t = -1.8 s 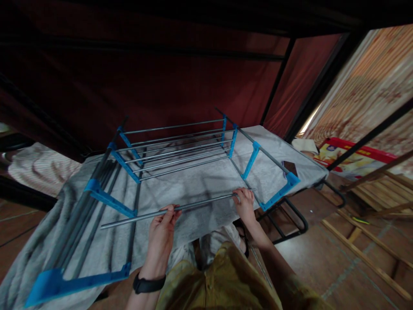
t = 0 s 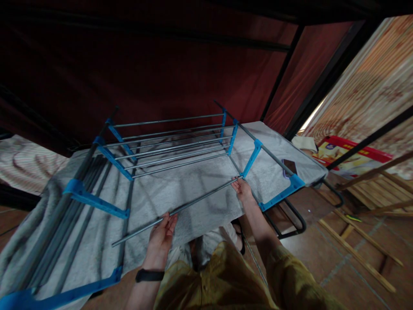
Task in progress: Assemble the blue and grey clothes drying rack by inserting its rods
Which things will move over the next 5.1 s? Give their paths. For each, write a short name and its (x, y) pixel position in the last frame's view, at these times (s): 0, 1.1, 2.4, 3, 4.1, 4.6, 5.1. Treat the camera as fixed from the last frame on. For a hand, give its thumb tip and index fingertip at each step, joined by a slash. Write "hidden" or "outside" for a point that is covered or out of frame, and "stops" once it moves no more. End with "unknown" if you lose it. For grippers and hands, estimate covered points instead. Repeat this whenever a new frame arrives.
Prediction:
grey metal rod: (183, 207) (184, 204) (183, 201) (188, 198) (184, 196) (186, 194) (187, 194)
left hand: (168, 217)/(167, 216) (170, 213)/(169, 212) (152, 216)/(153, 214) (152, 211)/(153, 214) (150, 211)/(148, 216) (125, 215)/(119, 214) (127, 215)/(121, 214)
right hand: (237, 178)/(238, 178) (237, 178)/(238, 178) (238, 178)/(239, 178) (238, 180)/(239, 179) (190, 199)/(181, 196) stops

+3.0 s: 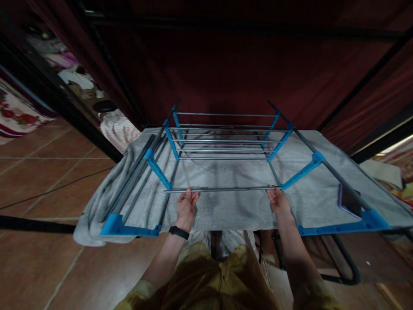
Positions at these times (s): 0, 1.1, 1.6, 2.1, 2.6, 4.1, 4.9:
left hand: (190, 191)/(191, 193) (189, 190)/(186, 193) (171, 186)/(167, 183) (171, 186)/(168, 184) (173, 193)/(168, 184) (193, 194)/(197, 186) (199, 190)/(202, 185)
right hand: (275, 189)/(276, 189) (222, 192)/(215, 186) (223, 191)/(215, 185) (224, 191)/(217, 186) (223, 193)/(216, 188) (222, 191)/(216, 185) (286, 198)/(286, 190)

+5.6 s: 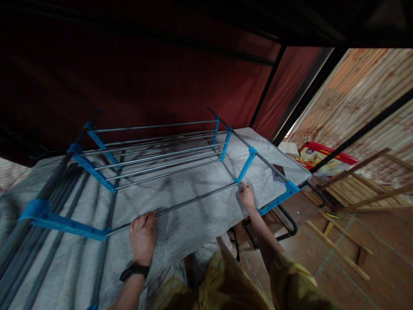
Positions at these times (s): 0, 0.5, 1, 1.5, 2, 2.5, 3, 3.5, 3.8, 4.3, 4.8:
grey metal rod: (183, 204) (183, 204) (183, 203) (183, 204) (182, 204) (198, 202) stops
left hand: (155, 220)/(157, 212) (154, 220)/(157, 212) (154, 220)/(157, 212) (154, 220)/(157, 212) (155, 221)/(155, 213) (116, 233)/(105, 237) (109, 234)/(103, 245) (109, 235)/(103, 245) (121, 238)/(106, 234) (213, 170)/(215, 162) (219, 161)/(221, 156)

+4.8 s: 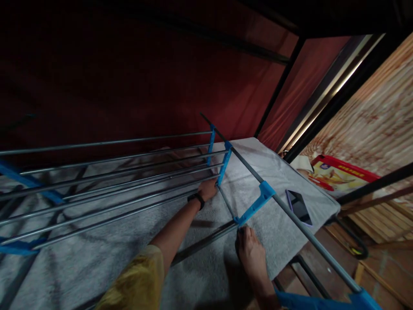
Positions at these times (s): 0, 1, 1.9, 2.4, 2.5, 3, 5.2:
blue and grey drying rack: (158, 198) (159, 197) (160, 198) (161, 198) (161, 198) (149, 205) (136, 217)
left hand: (215, 187)/(219, 179) (214, 188)/(219, 178) (220, 187)/(219, 187) (215, 189)/(218, 184) (215, 190)/(219, 184) (210, 205)/(213, 192) unknown
right hand: (242, 236)/(240, 235) (242, 235)/(240, 233) (243, 243)/(243, 245) (243, 242)/(241, 244) (243, 242)/(241, 244) (243, 248)/(243, 245) (246, 253)/(240, 244)

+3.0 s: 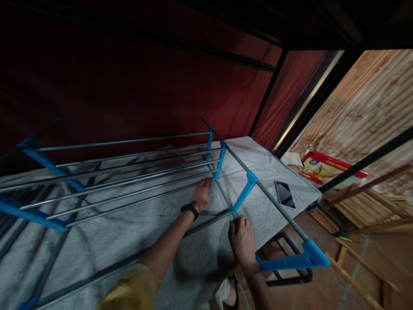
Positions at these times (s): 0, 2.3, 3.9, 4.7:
blue and grey drying rack: (158, 192) (149, 200) (150, 199) (146, 200)
right hand: (235, 224)/(236, 223) (238, 226)/(233, 221) (231, 224)/(228, 215) (233, 225)/(231, 212)

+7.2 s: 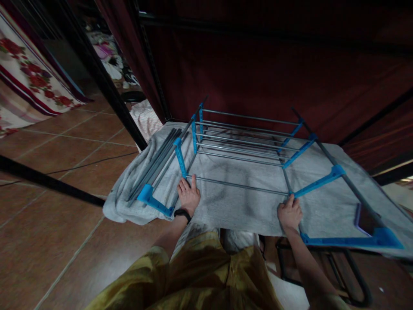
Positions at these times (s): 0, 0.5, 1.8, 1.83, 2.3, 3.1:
grey metal rod: (165, 173) (165, 173) (165, 173) (165, 173) (164, 176) (162, 182)

